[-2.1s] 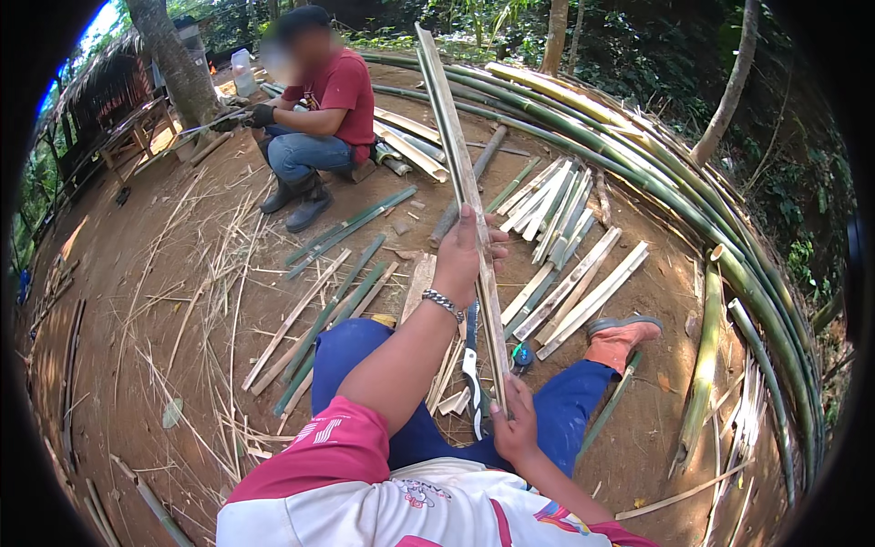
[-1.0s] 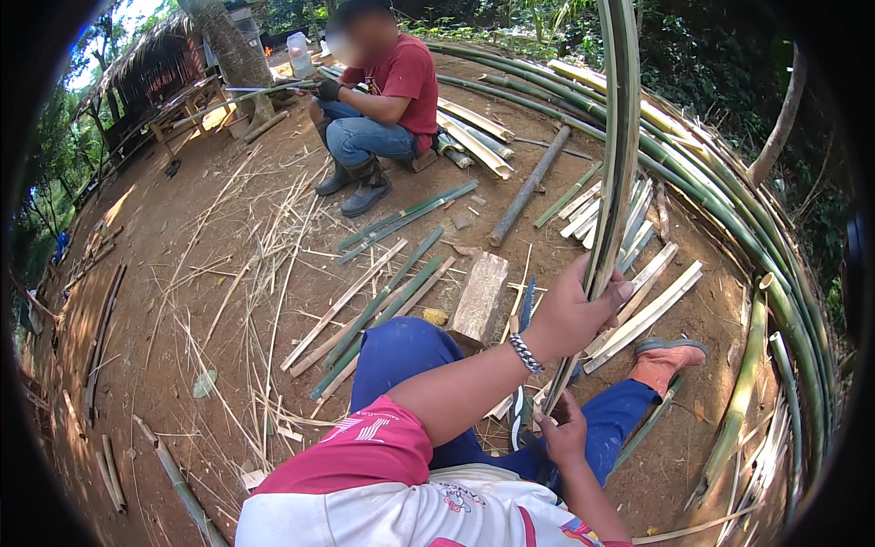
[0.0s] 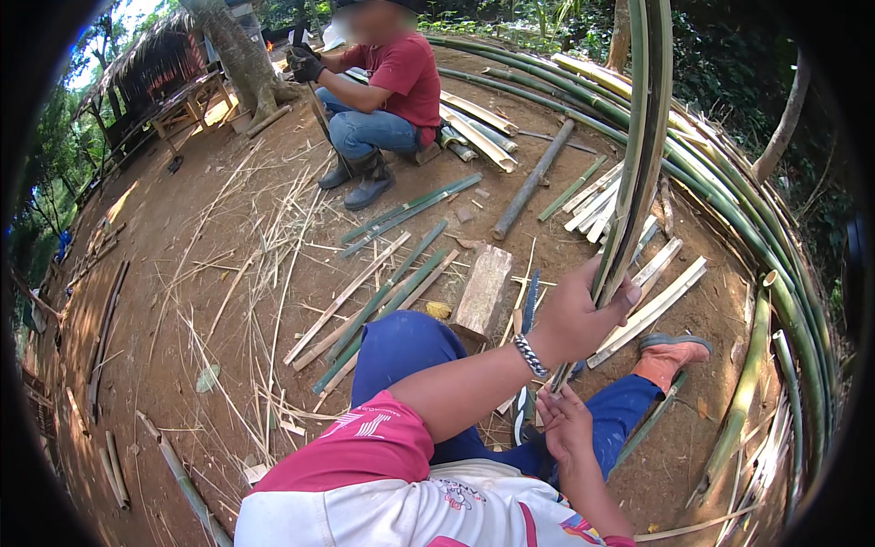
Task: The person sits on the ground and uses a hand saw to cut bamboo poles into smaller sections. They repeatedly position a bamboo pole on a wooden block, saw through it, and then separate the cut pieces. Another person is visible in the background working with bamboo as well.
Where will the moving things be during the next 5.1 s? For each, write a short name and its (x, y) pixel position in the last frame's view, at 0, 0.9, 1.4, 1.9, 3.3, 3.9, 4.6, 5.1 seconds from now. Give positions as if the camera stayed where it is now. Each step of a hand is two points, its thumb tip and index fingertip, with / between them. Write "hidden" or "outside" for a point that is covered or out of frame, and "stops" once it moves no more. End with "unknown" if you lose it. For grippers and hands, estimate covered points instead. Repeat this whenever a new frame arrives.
green split bamboo length: (629, 212) (652, 228) (605, 234) (578, 218) (707, 362) (715, 361) (708, 347) (699, 345)
left hand: (637, 293)/(625, 289) (645, 312)/(629, 309) (625, 281)/(613, 286) (601, 230)/(592, 234) (575, 362)/(579, 348) (568, 370)/(571, 354) (646, 400)/(662, 353) (644, 391)/(655, 354)
right hand: (554, 397)/(555, 383) (563, 400)/(557, 385) (552, 402)/(558, 383) (523, 421)/(527, 404) (736, 352)/(741, 342) (705, 362)/(714, 359) (683, 372)/(714, 359) (679, 371)/(711, 358)

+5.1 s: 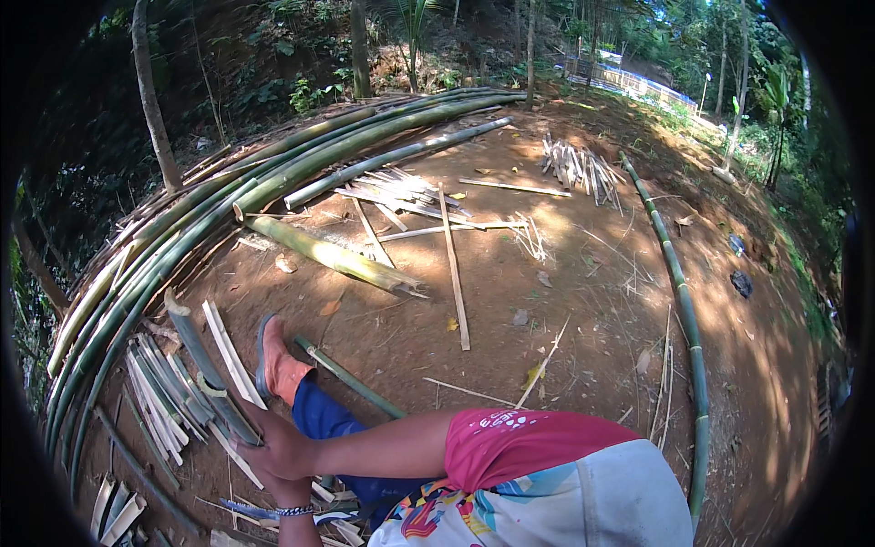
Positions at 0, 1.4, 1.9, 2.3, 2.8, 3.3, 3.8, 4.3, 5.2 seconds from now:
green split bamboo length: (223, 397) outside outside outside stops
hand saw with white and grey handle: (294, 518) (294, 518) (300, 522) (314, 512) (316, 503) (272, 504) (289, 519) (271, 534) outside
left hand: (281, 437)/(247, 428) outside outside outside stops
right hand: (234, 444)/(224, 396) (268, 473)/(258, 452) (339, 529)/(332, 516) (365, 513)/(352, 501) (369, 503)/(360, 494) (314, 507)/(309, 500) (319, 505)/(312, 497) (297, 520)/(298, 513) (269, 536)/(274, 526)

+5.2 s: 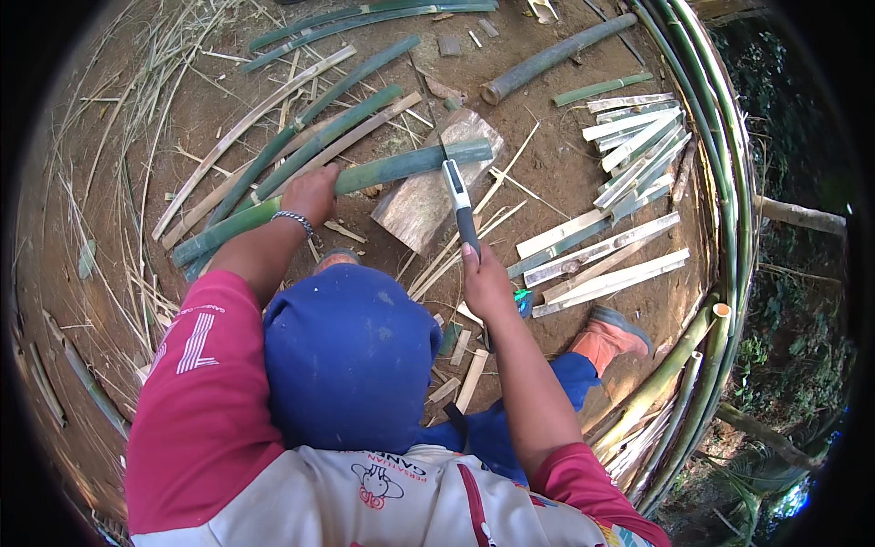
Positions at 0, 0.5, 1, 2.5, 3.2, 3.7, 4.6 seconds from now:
hand saw with white and grey handle: (451, 171) (460, 203) (461, 212) (452, 177) (471, 258) (465, 249) (460, 212)
left hand: (327, 194)/(330, 179) (325, 190)/(328, 175) (325, 190)/(328, 176) (355, 205)/(352, 156) (381, 181)/(380, 164) stops
right hand: (470, 255)/(473, 254) (472, 285)/(475, 278) (476, 292)/(480, 286) (463, 252)/(468, 250) (483, 334)/(487, 328) (476, 328)/(483, 318) (475, 291)/(479, 292)

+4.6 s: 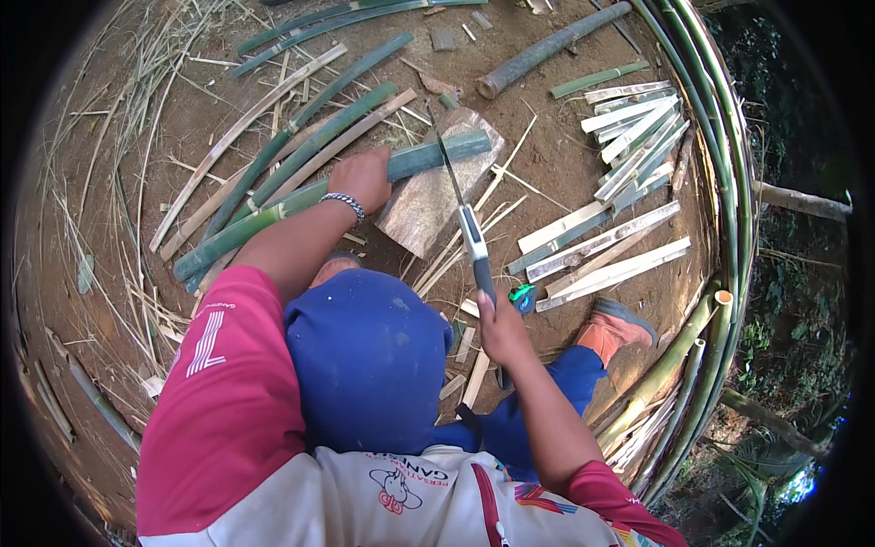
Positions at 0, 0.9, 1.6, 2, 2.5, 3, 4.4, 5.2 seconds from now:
green split bamboo length: (328, 189) (344, 178) (342, 182) (354, 193) (341, 182) stops
hand saw with white and grey handle: (465, 212) (456, 183) (481, 296) (479, 203) (457, 187) (456, 176) (462, 176) (469, 207)
left hand: (383, 182)/(381, 164) (381, 176)/(378, 160) (380, 177)/(378, 162) (399, 193)/(398, 175) (383, 173)/(383, 163) (384, 174)/(383, 158) (382, 174)/(386, 158) (384, 175)/(388, 163)
right hand: (481, 291)/(484, 291) (469, 260)/(475, 266) (489, 363)/(492, 353) (484, 284)/(485, 284) (467, 270)/(473, 269) (469, 253)/(472, 255) (477, 262)/(479, 267) (482, 287)/(483, 294)

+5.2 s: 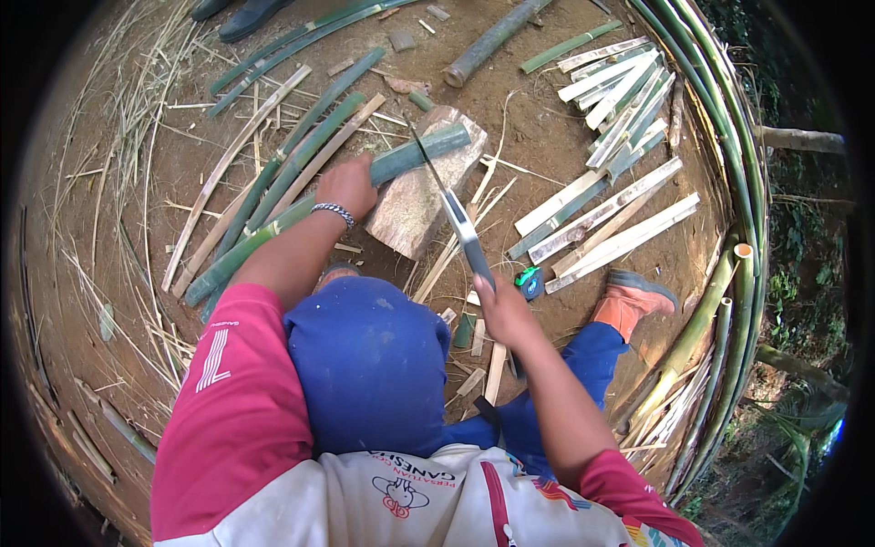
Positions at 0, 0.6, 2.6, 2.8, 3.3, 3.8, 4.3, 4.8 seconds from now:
green split bamboo length: (321, 200) (326, 198) (325, 219) (321, 226) (299, 163) (226, 100) (179, 185) (137, 207)
hand saw with white and grey handle: (448, 198) (441, 183) (470, 255) stops
narrow green bamboo strip: hidden hidden hidden hidden (321, 152) (247, 96) (285, 141) (285, 141)
left hand: (364, 183)/(366, 170) (366, 182)/(367, 167) (367, 242)/(361, 212) (358, 241)/(358, 209) (325, 174)/(322, 140) (256, 81)/(242, 74) (199, 176)/(185, 173) (154, 202)/(150, 190)
right hand: (477, 276)/(483, 283) (462, 261)/(468, 261) (404, 235)/(409, 249) (388, 257)/(396, 268) (362, 341)/(361, 330) (429, 377)/(438, 378) (423, 380)/(430, 380) (430, 390)/(427, 384)

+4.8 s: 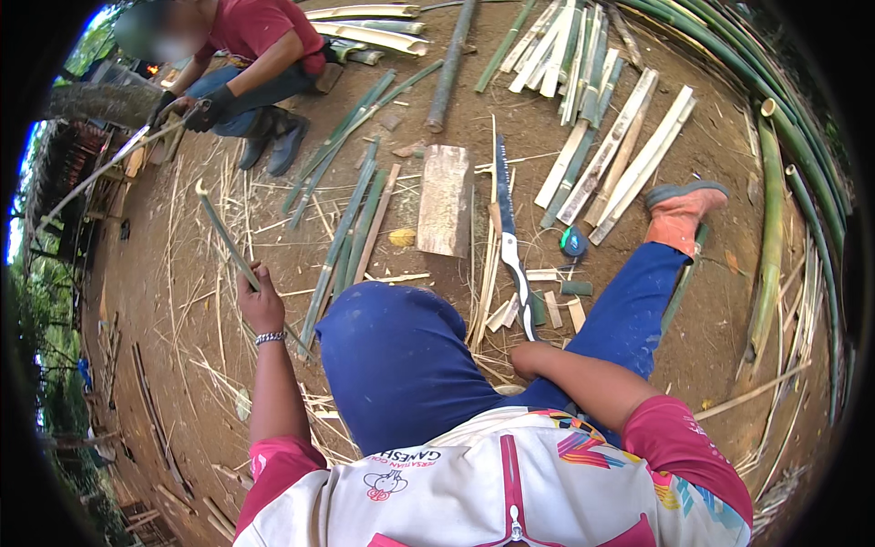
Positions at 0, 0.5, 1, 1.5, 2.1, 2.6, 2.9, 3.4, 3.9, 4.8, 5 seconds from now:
green split bamboo length: (249, 273) (262, 255) (277, 262) (272, 266) (281, 259) (234, 119) (442, 93) (507, 157) (464, 153) (510, 102) (494, 115)
mottled pale bamboo slat: (610, 145) (610, 145) (610, 145) (604, 145) (610, 151) (644, 145) (608, 119) (542, 112) (471, 95) (529, 93) (520, 98)
left hand: (259, 267)/(255, 264) (270, 245)/(274, 236) (272, 247)/(270, 244) (280, 250)/(276, 250) (286, 248)/(297, 254) (213, 104)/(267, 89) (443, 48)/(477, 79) (521, 120)/(537, 145) (449, 94)/(495, 124) (581, 180)/(561, 156) (559, 145)/(537, 126)
right hand: (524, 372)/(522, 369) (511, 340)/(513, 318) (566, 229)/(570, 234) (571, 204)/(582, 198) (592, 196)/(585, 200) (607, 253)/(611, 250) (571, 300)/(574, 280) (544, 356)/(558, 325) (520, 348)/(537, 307) (520, 300)/(539, 250) (520, 288)/(540, 228)

